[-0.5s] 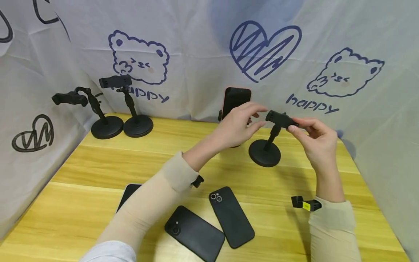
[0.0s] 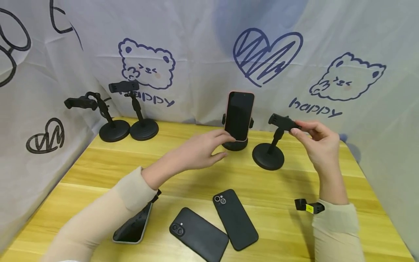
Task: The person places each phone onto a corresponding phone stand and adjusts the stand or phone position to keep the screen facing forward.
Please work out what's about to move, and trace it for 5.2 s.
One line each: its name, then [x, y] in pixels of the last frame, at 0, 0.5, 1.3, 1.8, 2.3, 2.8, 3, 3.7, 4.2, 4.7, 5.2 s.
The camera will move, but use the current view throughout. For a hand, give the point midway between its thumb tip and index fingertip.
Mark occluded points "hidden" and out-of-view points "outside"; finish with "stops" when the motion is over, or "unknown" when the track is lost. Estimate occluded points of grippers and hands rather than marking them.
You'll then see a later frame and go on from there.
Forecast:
black phone with diagonal cameras: [236, 220] [236, 220] [238, 221] [240, 206] [246, 175] [243, 139] [242, 138] [244, 139] [247, 138] stops
black clamp phone stand: [277, 138] [277, 139] [277, 139] [278, 139] [278, 138] [276, 136] [275, 135] [274, 130] stops
left hand: [230, 148] [228, 195] [232, 214] [235, 199] [240, 169] [235, 137] [233, 135] [234, 135] [238, 133] [236, 127] [233, 126]
right hand: [288, 127] [289, 127] [288, 127] [288, 127] [289, 127] [289, 127] [288, 126] [260, 131] [253, 135] [252, 137] [247, 140]

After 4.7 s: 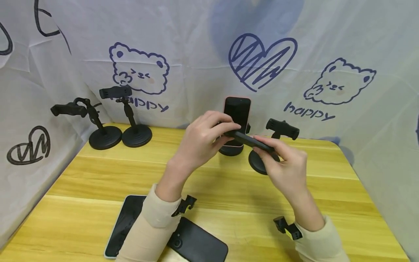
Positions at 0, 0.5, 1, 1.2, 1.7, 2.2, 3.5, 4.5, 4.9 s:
black phone with diagonal cameras: [250, 143] [248, 144] [244, 141] [244, 142] [247, 137] [247, 131] [258, 134] [322, 105] [313, 106]
left hand: [234, 132] [230, 131] [231, 134] [232, 135] [230, 124] [228, 119] [242, 125] [269, 124] [267, 123]
right hand: [250, 143] [246, 146] [255, 136] [251, 140] [253, 137] [255, 136] [254, 138] [312, 113] [305, 114]

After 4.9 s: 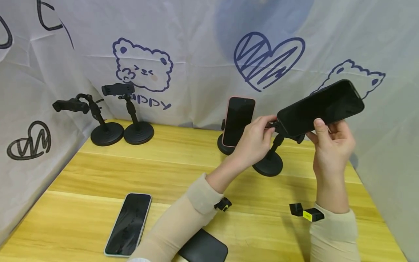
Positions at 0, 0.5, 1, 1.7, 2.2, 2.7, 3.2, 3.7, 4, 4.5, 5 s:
black phone with diagonal cameras: [320, 108] [316, 110] [315, 111] [314, 111] [311, 111] [302, 111] [299, 111] [300, 113] [300, 113] [297, 117] [295, 119]
right hand: [311, 116] [307, 115] [305, 116] [304, 117] [301, 120] [295, 113] [308, 102] [307, 105] [306, 106] [301, 110] [300, 112]

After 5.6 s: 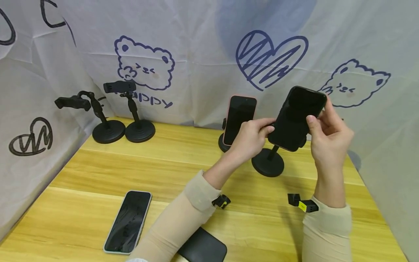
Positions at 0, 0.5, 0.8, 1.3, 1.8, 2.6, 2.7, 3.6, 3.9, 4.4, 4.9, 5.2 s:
black phone with diagonal cameras: [297, 119] [293, 123] [293, 126] [292, 125] [291, 128] stops
black clamp phone stand: [276, 148] [273, 152] [273, 153] [273, 153] [272, 155] stops
left hand: [270, 124] [269, 123] [270, 123] [270, 123] [270, 123] [270, 123] [269, 122] [171, 97] [139, 101] [129, 109] [134, 104] [135, 105]
right hand: [309, 107] [303, 112] [299, 116] [306, 107] [302, 110] [302, 112] [302, 112] [301, 112] [301, 112] [303, 117] [296, 134] [296, 136]

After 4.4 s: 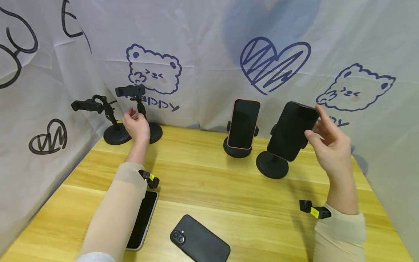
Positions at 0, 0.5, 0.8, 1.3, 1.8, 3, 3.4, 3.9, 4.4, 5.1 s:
black clamp phone stand: [142, 113] [141, 112] [142, 113] [148, 116] [163, 120] [203, 130] stops
left hand: [139, 112] [143, 107] [144, 108] [148, 110] [164, 113] [202, 123] [206, 124] stops
right hand: [306, 120] [299, 136] [299, 138] [299, 138] [299, 138] [299, 138] [299, 137] [319, 114] [249, 110] [216, 109]

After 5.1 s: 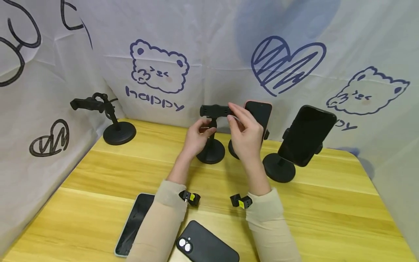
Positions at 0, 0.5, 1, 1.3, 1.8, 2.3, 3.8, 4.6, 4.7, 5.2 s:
black phone with vertical cameras: [207, 245] [207, 245] [207, 245] [207, 245] [207, 245] [207, 245] [208, 247] [208, 244] [209, 244] [216, 227]
left hand: [212, 125] [193, 107] [204, 110] stops
right hand: [226, 110] [227, 111] [226, 111] [226, 112] [227, 113] [229, 115] [201, 229] [197, 247] [197, 247] [210, 223]

